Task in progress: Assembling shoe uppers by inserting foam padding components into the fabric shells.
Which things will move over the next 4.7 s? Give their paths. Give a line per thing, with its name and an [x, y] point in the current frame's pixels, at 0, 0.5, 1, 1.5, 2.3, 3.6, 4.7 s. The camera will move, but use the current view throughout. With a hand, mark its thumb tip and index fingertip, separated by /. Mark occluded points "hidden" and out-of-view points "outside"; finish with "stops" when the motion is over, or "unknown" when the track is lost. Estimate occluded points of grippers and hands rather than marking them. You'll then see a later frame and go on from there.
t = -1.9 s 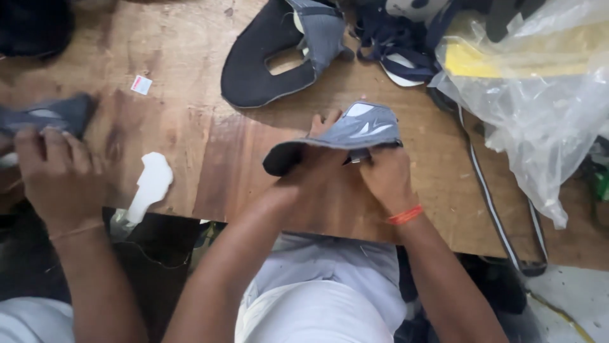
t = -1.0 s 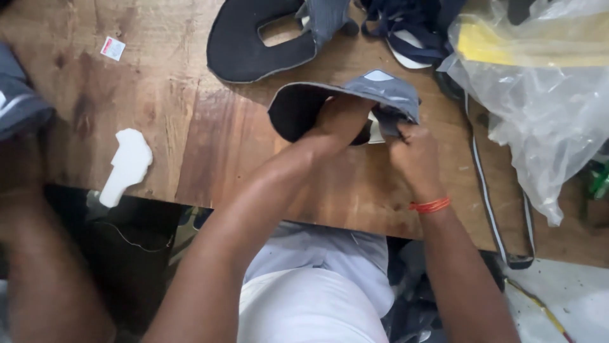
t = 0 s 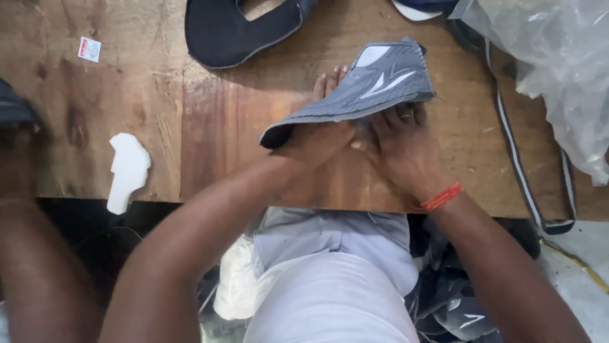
grey fabric shoe upper: [366, 91] [365, 82] [367, 96] [352, 100] [351, 54] [374, 72] [383, 71]
left hand: [356, 121]/[357, 82] [349, 104]/[357, 74] [356, 141]/[359, 120] [363, 148]/[363, 126] [363, 121]/[369, 84] [337, 91]/[343, 68] [339, 110]/[331, 104]
right hand: [355, 145]/[373, 105] [354, 160]/[361, 106] [370, 117]/[365, 94] [360, 118]/[356, 98] [394, 80]/[387, 72] [373, 99]/[363, 74] [360, 82]/[362, 60]

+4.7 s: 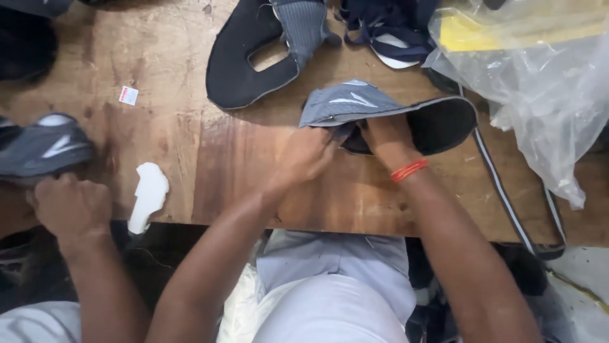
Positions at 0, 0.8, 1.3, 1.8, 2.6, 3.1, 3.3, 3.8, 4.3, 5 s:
grey fabric shoe upper: [376, 110] [381, 120] [383, 122] [385, 118] [392, 113] [378, 139] [388, 126] [381, 117] hidden hidden
grey fabric shoe upper: [265, 50] [265, 50] [265, 50] [265, 50] [265, 50] [265, 50] [265, 50] [265, 50] [265, 50] [363, 144]
left hand: [338, 143]/[332, 139] [346, 156]/[355, 132] [356, 143]/[355, 133] [345, 162]/[349, 142] [376, 187]/[357, 168] [376, 207]/[363, 181] [383, 204]/[367, 174] [360, 163]/[359, 139] [471, 198]/[499, 148] [304, 108]/[317, 95]
right hand: [357, 120]/[358, 102] [368, 132]/[368, 113] [386, 137]/[376, 119] [380, 139]/[371, 123] [387, 143]/[371, 131] [361, 149]/[355, 138] [365, 148]/[358, 137] [356, 166]/[348, 151] [320, 208]/[310, 188] [380, 181]/[425, 148]

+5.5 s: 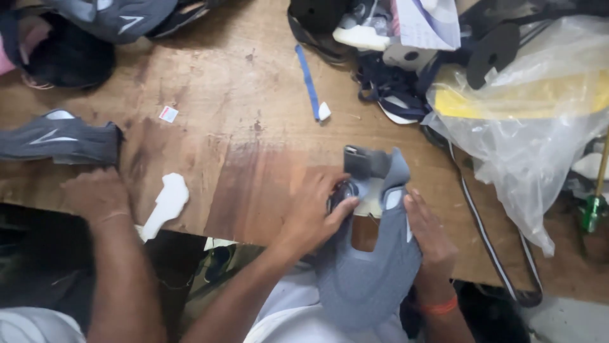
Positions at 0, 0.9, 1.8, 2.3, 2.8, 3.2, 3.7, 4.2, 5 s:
grey fabric shoe upper: [369, 238] [381, 254] [382, 260] [375, 269] [359, 157] [356, 160] [376, 139] [371, 154] [381, 137]
small white foam scrap: hidden [350, 178] [268, 125] [228, 99] stops
left hand: [355, 203]/[342, 170] [348, 185]/[351, 172] [294, 118]/[280, 110] [359, 175]/[381, 153] [380, 231]/[373, 225] [356, 195]/[355, 188] [357, 163]/[356, 157] [346, 185]/[351, 170] [364, 183]/[363, 161]
right hand: [404, 225]/[407, 199] [416, 246]/[416, 220] [416, 244]/[416, 221] [405, 249]/[399, 226] [402, 178]/[400, 175] [347, 194]/[349, 189] [372, 178]/[378, 160] [370, 175]/[375, 167] [369, 152]/[369, 147]

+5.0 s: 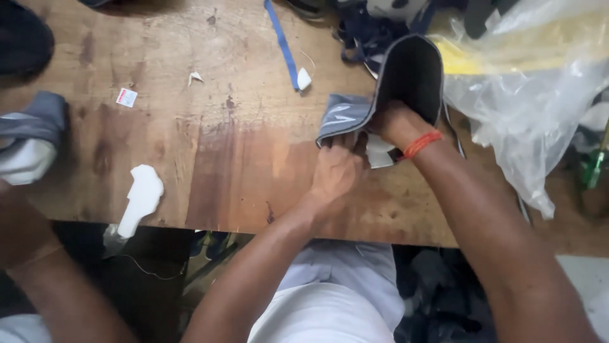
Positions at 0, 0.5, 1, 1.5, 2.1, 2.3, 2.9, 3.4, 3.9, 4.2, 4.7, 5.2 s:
grey fabric shoe upper: [383, 103] [368, 122] [366, 137] [370, 137] [361, 116] [361, 105] [361, 126] [372, 125] [359, 132] [369, 126] [362, 150] [362, 142]
left hand: [366, 158]/[363, 133] [363, 164]/[364, 138] [370, 161]/[369, 129] [372, 166]/[377, 140] [363, 143]/[366, 127] [353, 135]/[355, 120] [353, 151]/[354, 114] [368, 129]/[361, 132] [350, 155]/[357, 136] [360, 148]/[370, 139] [345, 176]/[355, 153] [339, 186]/[338, 179]
right hand: [368, 120]/[367, 113] [361, 156]/[356, 148] [373, 142]/[366, 122] [371, 156]/[366, 132] [375, 164]/[375, 159] [380, 149]/[381, 148] [376, 162]/[366, 136] [378, 165]/[373, 146] [376, 170]/[365, 146] [378, 162]/[369, 132] [366, 173]/[358, 144] [369, 160]/[363, 149]

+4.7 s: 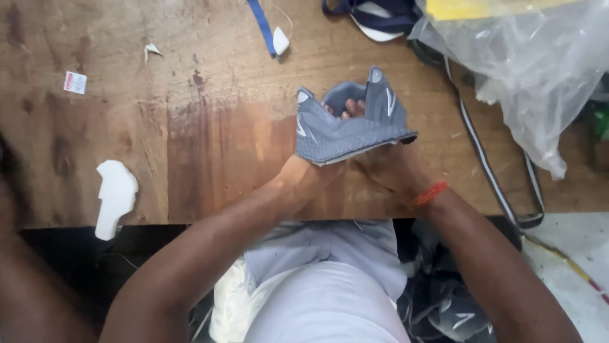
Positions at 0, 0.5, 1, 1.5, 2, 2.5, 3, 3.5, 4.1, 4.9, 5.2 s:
grey fabric shoe upper: [352, 124] [353, 113] [375, 114] [318, 104] [308, 116] [329, 115] [331, 107] [329, 126] [328, 125] [317, 102] [356, 115]
left hand: [334, 154]/[345, 128] [329, 163]/[328, 155] [372, 161]/[382, 155] [329, 128]/[333, 100] [315, 122]/[318, 92] [341, 111]/[340, 85] [346, 99]/[338, 79] [335, 142]/[337, 110] [313, 146]/[322, 123] [339, 140]/[339, 114] [349, 140]/[344, 112]
right hand: [357, 150]/[347, 117] [361, 133]/[355, 121] [359, 126]/[358, 107] [345, 117]/[348, 109] [344, 134]/[337, 114] [363, 126]/[362, 115] [359, 128]/[358, 116] [332, 168]/[347, 137] [339, 166]/[341, 139] [366, 110]/[356, 96] [338, 189]/[333, 183]

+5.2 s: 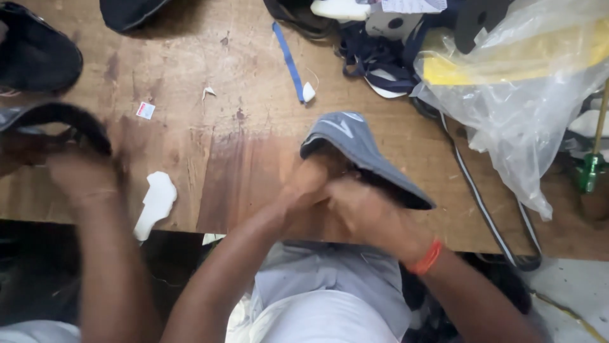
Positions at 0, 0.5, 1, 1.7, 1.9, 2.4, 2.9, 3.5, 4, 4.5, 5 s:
grey fabric shoe upper: [357, 152] [372, 148] [376, 150] [375, 140] [376, 140] [375, 138] [377, 143] [382, 154] [379, 155] [378, 159] [373, 143]
left hand: [351, 173]/[347, 150] [347, 167]/[347, 143] [342, 164]/[349, 145] [343, 158]/[347, 146] [345, 158]/[350, 143] [340, 166]/[351, 143] [346, 169]/[354, 154] [356, 198]/[352, 176] [364, 202]/[368, 162] [365, 225]/[353, 203] [365, 214]/[350, 201]
right hand: [340, 213]/[336, 208] [365, 159]/[359, 144] [360, 159]/[362, 139] [360, 153]/[362, 133] [361, 154]/[362, 135] [362, 153]/[366, 132] [370, 152]/[365, 138] [378, 168]/[379, 152] [379, 200]/[363, 186] [353, 184]/[343, 168] [348, 175]/[333, 160]

